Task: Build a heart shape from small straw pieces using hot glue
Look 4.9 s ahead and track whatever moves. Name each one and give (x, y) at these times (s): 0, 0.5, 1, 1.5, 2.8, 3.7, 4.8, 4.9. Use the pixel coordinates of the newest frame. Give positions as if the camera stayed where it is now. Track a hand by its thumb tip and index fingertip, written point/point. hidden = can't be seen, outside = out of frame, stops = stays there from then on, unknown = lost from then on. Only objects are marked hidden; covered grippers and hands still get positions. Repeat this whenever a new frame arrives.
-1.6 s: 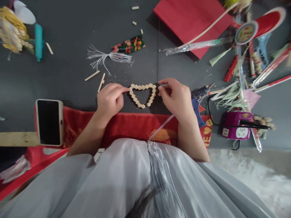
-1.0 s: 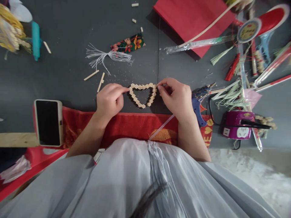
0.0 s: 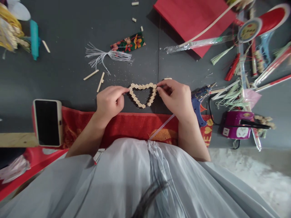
angled straw section of heart: (150, 87) (149, 87) (142, 87) (142, 88) (141, 86) (140, 82) stops
left hand: (118, 94)/(128, 91) (118, 94)/(128, 91) (132, 92)/(129, 89) (132, 91)/(130, 89) (133, 90)/(132, 92) (134, 87)/(133, 91) (138, 82)/(134, 87) (139, 82)/(135, 87)
right hand: (159, 89)/(156, 88) (159, 89)/(155, 87) (142, 88)/(136, 85) (137, 86)/(133, 86) (137, 83)/(135, 84) (139, 82)/(137, 81) stops

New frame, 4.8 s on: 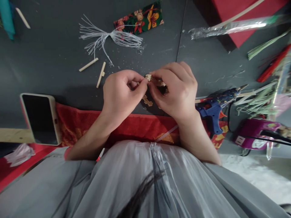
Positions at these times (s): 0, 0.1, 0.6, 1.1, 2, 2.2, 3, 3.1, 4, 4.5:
angled straw section of heart: (150, 79) (150, 79) (151, 77) (150, 77) (157, 80) (162, 81) stops
blue hot glue gun: (215, 108) (215, 108) (215, 108) (215, 108) (215, 108) (215, 108) (213, 103) (215, 104) (269, 109) (211, 106)
left hand: (149, 78)/(143, 85) (150, 78)/(144, 85) (148, 84)/(146, 91) (128, 88)/(128, 89) (141, 92)/(140, 86) (139, 91)/(139, 85) (140, 87)/(135, 81) (140, 87)/(135, 80) (139, 89)/(136, 83) (139, 89)/(137, 84)
right hand: (151, 81)/(146, 77) (151, 80)/(146, 78) (152, 77)/(150, 81) (147, 76)/(147, 78) (155, 79)/(152, 75) (178, 78)/(173, 81) (204, 115)/(214, 110) (208, 116)/(217, 111) (257, 119)/(236, 116) (204, 121)/(188, 118)

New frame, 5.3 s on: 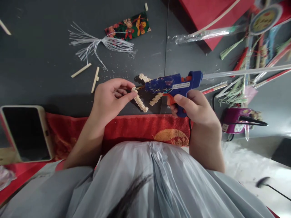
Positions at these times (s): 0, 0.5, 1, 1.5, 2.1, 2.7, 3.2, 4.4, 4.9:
blue hot glue gun: (175, 87) (175, 86) (190, 79) (200, 74) (198, 80) (202, 81) stops
left hand: (136, 93)/(135, 87) (135, 93)/(135, 87) (136, 93)/(135, 86) (135, 89)/(134, 83) (134, 88)/(134, 83) (135, 88)/(133, 83) (138, 86)/(135, 83) stops

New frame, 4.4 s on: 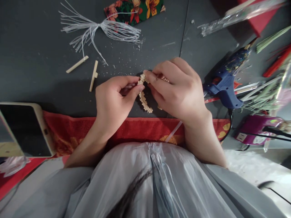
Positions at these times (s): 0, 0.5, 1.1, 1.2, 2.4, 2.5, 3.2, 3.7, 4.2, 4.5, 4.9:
angled straw section of heart: (150, 79) (149, 79) (149, 78) (149, 78) (148, 80) (148, 79) (150, 79) (150, 79) (148, 81) (150, 86) (150, 87)
short glued straw strip: (144, 100) (144, 100) (144, 99) (144, 99) (143, 99) (142, 99) (143, 99) (142, 100) (142, 100) (145, 104) (146, 106)
left hand: (143, 85)/(140, 81) (142, 85)/(140, 82) (143, 83)/(140, 81) (143, 83)/(140, 80) (137, 83)/(137, 84) (136, 82)/(137, 85) (140, 83)/(138, 88) (137, 85)/(138, 88) (139, 84)/(138, 87) (142, 91)/(141, 92) (144, 92)/(144, 95)
right hand: (149, 75)/(147, 83) (150, 79)/(146, 82) (153, 76)/(146, 81) (152, 77)/(145, 80) (150, 82)/(142, 80) (150, 82)/(142, 80) (149, 82)/(142, 82) (147, 80)/(142, 83) (150, 82)/(141, 79) (153, 86)/(142, 82) (153, 89)/(145, 86)

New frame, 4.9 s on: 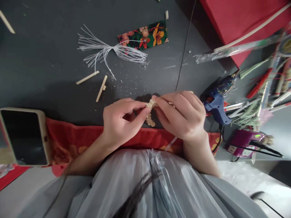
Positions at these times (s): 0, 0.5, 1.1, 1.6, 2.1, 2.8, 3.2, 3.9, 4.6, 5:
angled straw section of heart: (154, 102) (151, 99) (166, 101) (165, 100) stops
short glued straw strip: (149, 118) (148, 116) (145, 113) (145, 112) (143, 110) (147, 118) (141, 99) (141, 99) hidden hidden
small glued straw bundle: (191, 94) (191, 94) (191, 94) (191, 94) hidden hidden (187, 92) (189, 100) (194, 101) (194, 109)
left hand: (149, 107)/(149, 110) (147, 104)/(147, 105) (135, 101)/(146, 86) (135, 101)/(147, 89) (133, 99)/(141, 86) (146, 111)/(154, 101) (149, 117)/(158, 107) (149, 117)/(153, 107) (158, 109)/(167, 99) (157, 109)/(165, 99)
right hand: (157, 105)/(150, 102) (155, 103)/(147, 98) (188, 108)/(179, 99) (182, 108)/(172, 95) (181, 103)/(172, 96) (174, 96)/(171, 96) (192, 94)/(190, 98) (183, 104)/(176, 94) (187, 105)/(177, 104) (212, 120)/(211, 120)

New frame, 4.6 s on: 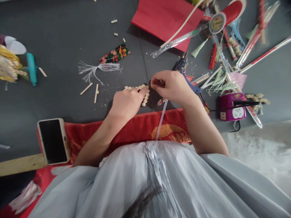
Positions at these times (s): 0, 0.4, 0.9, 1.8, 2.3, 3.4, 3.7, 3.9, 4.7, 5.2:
short glued straw strip: hidden hidden (136, 108) (130, 103) (130, 103) (128, 98) (128, 98) (128, 98) (131, 104) (130, 102)
small glued straw bundle: (160, 83) (157, 86) (157, 86) (156, 87) (155, 91) stops
left hand: (138, 96)/(145, 89) (137, 97)/(144, 90) (131, 97)/(136, 88) (119, 95)/(124, 89) (123, 103)/(124, 89) (129, 108)/(134, 106) (130, 108)/(135, 106) (130, 107)/(135, 105) (126, 109)/(132, 102) (116, 108)/(113, 113)
right hand: (156, 87)/(151, 89) (172, 89)/(174, 90) (156, 97)/(150, 94) (158, 89)/(157, 89) (149, 103)/(147, 89) (138, 109)/(140, 109) (138, 109)/(140, 109) (138, 109)/(140, 110) (143, 109)/(142, 105) (145, 106)/(153, 113)

